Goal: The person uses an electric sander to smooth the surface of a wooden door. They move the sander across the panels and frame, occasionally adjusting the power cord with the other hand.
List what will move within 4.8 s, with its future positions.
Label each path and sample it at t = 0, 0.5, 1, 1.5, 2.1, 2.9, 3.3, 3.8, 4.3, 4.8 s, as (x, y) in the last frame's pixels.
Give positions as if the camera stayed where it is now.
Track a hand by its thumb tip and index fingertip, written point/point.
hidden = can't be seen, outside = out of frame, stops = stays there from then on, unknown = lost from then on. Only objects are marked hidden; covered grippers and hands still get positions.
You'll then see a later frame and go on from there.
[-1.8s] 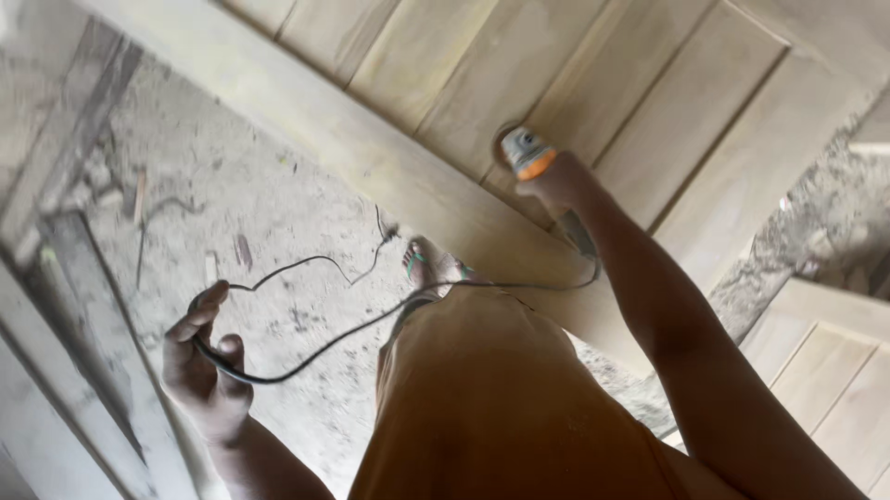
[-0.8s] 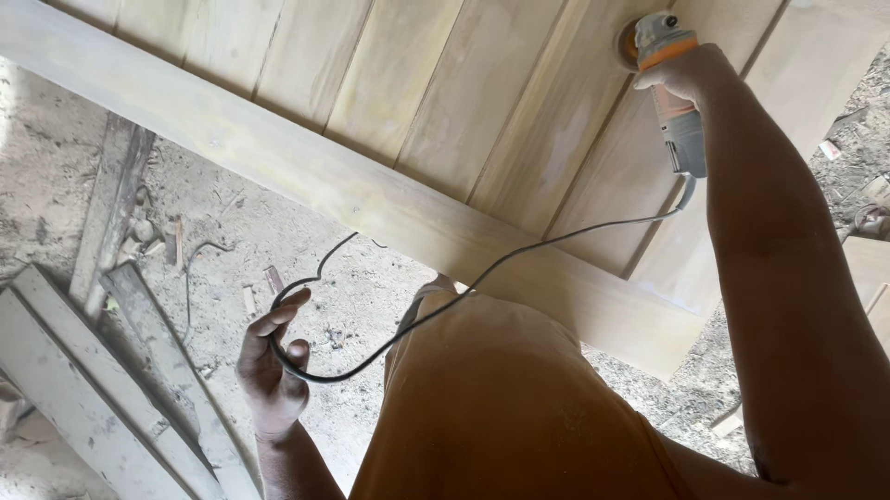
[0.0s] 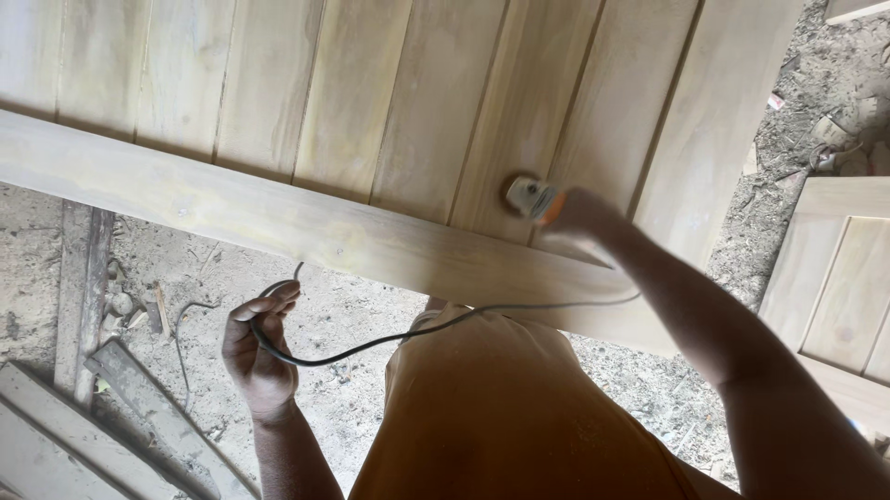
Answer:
orange and grey electric sander: (553, 212) (595, 100) (545, 226) (599, 83) outside outside (642, 56) (614, 76) outside outside
black power cord: (356, 350) (355, 329) (348, 325) (411, 332) (458, 300) (451, 308) (441, 324) (440, 310) (452, 281) (456, 283)
left hand: (273, 314)/(270, 301) (275, 338)/(267, 324) (227, 334)/(226, 316) (343, 348)/(345, 352) (386, 337)/(385, 345) (395, 332)/(393, 340) (365, 352)/(371, 357) (360, 328)/(368, 320) (382, 312)/(386, 299) (386, 305)/(388, 291)
right hand: (544, 236)/(553, 217) (574, 122)/(594, 108) (537, 250)/(548, 227) (582, 109)/(601, 91) (584, 11)/outside (603, 11)/outside (615, 83)/(636, 61) (600, 100)/(615, 81) (585, 4)/outside (600, 4)/outside

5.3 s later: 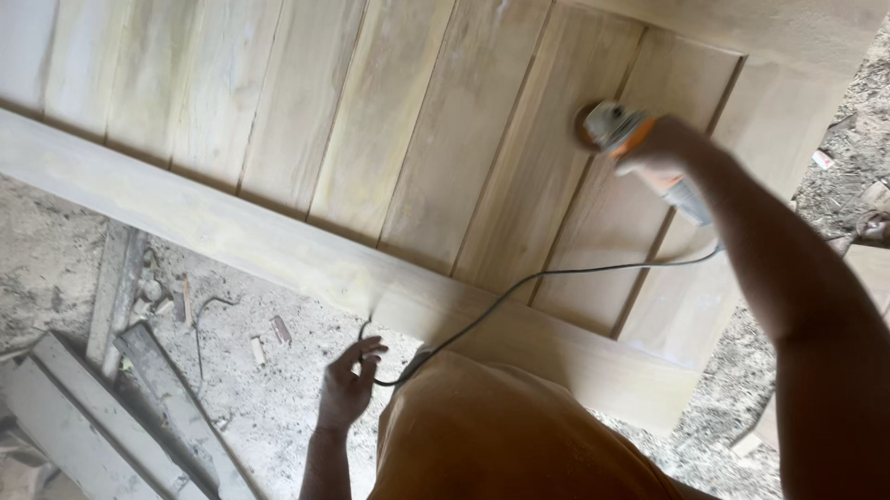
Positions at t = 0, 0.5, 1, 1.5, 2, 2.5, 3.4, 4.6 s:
orange and grey electric sander: (640, 147) (529, 255) (489, 282) (476, 277) (484, 193) (461, 231) (490, 121) (466, 236)
black power cord: (445, 344) (327, 413) (277, 479) (277, 454) (319, 405) (291, 382) (350, 337) (272, 315)
left hand: (369, 356)/(376, 339) (218, 440)/(206, 430) outside (179, 466)/(170, 461) (242, 418)/(237, 406) (201, 401)/(193, 388) (270, 319)/(276, 312) (172, 289)/(177, 267)
right hand: (620, 173)/(635, 153) (521, 275)/(536, 253) (476, 305)/(502, 278) (459, 300)/(483, 274) (470, 215)/(482, 190) (444, 249)/(460, 227) (472, 143)/(493, 124) (452, 257)/(468, 241)

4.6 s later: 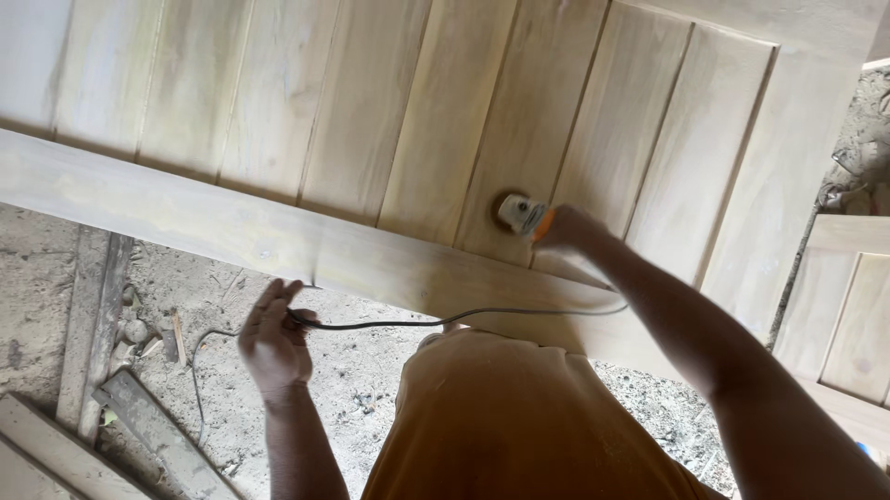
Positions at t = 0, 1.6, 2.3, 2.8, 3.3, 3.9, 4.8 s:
orange and grey electric sander: (545, 228) (577, 14) (578, 19) (638, 36) (578, 15) (579, 97) (517, 164)
black power cord: (378, 324) (449, 253) (451, 255) (455, 240) (458, 252) (453, 270) (425, 297)
left hand: (276, 306)/(277, 283) (398, 240)/(375, 229) (399, 240)/(378, 228) (398, 238)/(378, 227) (397, 239)/(378, 226) (393, 240)/(377, 227) (372, 254)/(356, 231)
right hand: (535, 249)/(544, 232) (563, 44)/(576, 21) (565, 43)/(578, 21) (610, 54)/(629, 27) (558, 35)/(565, 2) (565, 122)/(571, 100) (511, 181)/(517, 162)

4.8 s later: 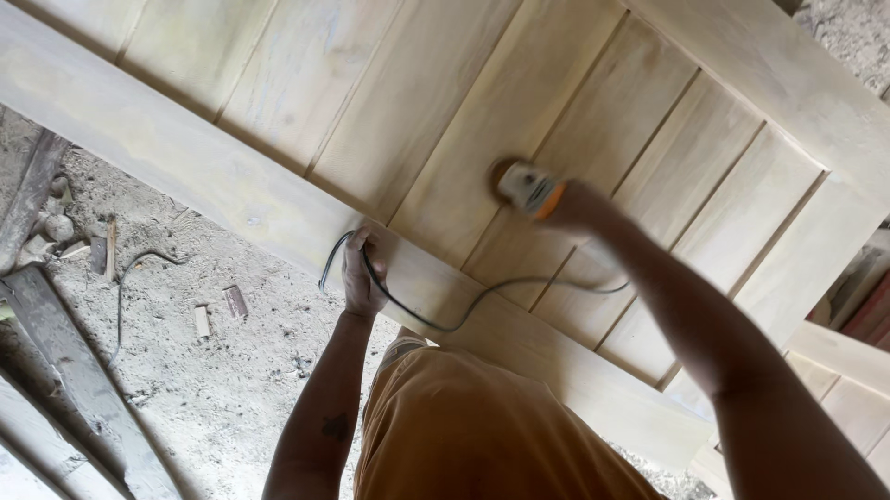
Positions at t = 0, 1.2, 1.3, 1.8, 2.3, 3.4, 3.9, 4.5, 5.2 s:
orange and grey electric sander: (551, 203) (477, 141) (482, 133) (382, 172) (520, 101) (628, 343) (696, 305) (671, 357) (807, 224)
black power cord: (424, 321) (316, 425) (310, 434) (300, 446) (340, 410) (477, 461) outside outside outside
left hand: (381, 260)/(368, 227) (250, 432)/(231, 405) (247, 440)/(228, 414) (226, 422)/(212, 395) (282, 417)/(265, 391) (444, 427)/(434, 413) outside outside outside
right hand: (540, 219)/(550, 199) (446, 151)/(464, 137) (444, 142)/(463, 131) (355, 183)/(377, 160) (480, 101)/(501, 89) (607, 355)/(622, 342) (670, 314)/(685, 296) (654, 373)/(665, 347) (777, 235)/(778, 214)

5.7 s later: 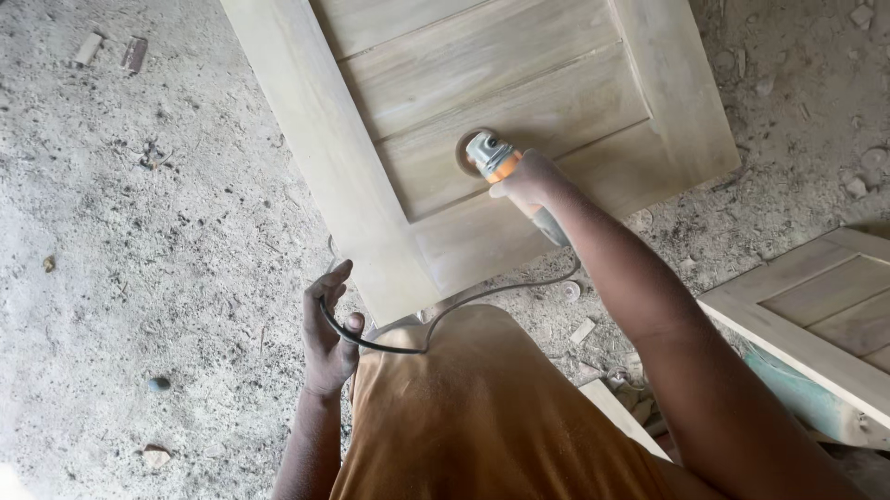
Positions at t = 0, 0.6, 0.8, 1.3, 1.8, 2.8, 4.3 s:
orange and grey electric sander: (512, 178) (624, 142) (575, 174) (471, 217) (575, 152) (496, 153) (671, 133)
black power cord: (406, 351) (420, 351) (408, 351) (350, 349) (394, 313) (399, 311) (564, 304)
left hand: (359, 316)/(336, 274) (377, 337)/(349, 308) (367, 334)/(338, 302) (309, 324)/(288, 289) (346, 284)/(315, 249) (367, 278)/(329, 250) (533, 281)/(490, 266)
right hand: (500, 193)/(518, 171) (595, 136)/(605, 129) (549, 173)/(559, 158) (453, 231)/(475, 214) (551, 153)/(564, 145) (485, 175)/(501, 158) (645, 145)/(655, 131)

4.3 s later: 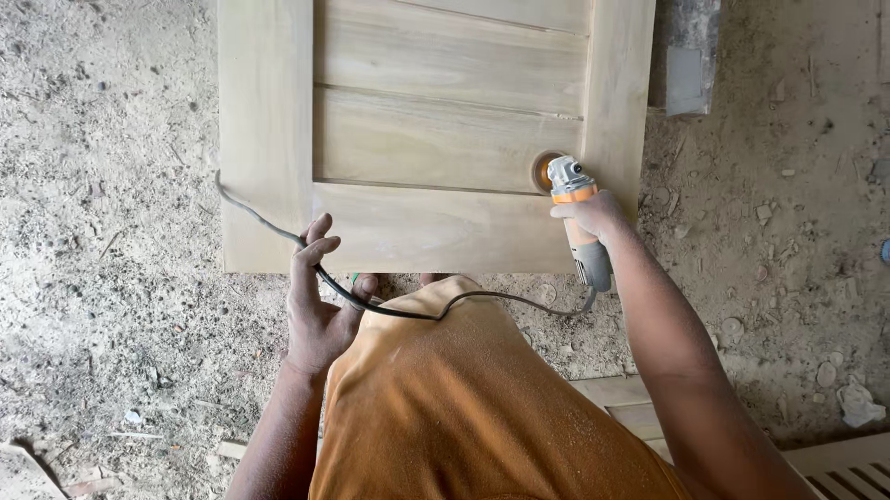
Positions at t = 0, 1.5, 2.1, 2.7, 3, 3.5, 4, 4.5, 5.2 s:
orange and grey electric sander: (577, 214) (598, 105) outside (608, 10) outside outside outside outside outside
black power cord: (392, 312) (465, 265) (494, 256) (502, 250) (575, 220) (642, 191) (713, 120) (686, 63) (672, 61)
left hand: (373, 276)/(335, 241) (438, 233)/(397, 205) (479, 235)/(440, 218) (472, 224)/(442, 210) (542, 208)/(516, 208) (664, 181)/(621, 175) (717, 101)/(680, 111) (657, 51)/(622, 82) (640, 47)/(613, 82)
right hand: (552, 213)/(567, 207) (578, 107)/(590, 100) outside (580, 12)/(585, 4) outside (602, 26)/(593, 3) outside outside outside

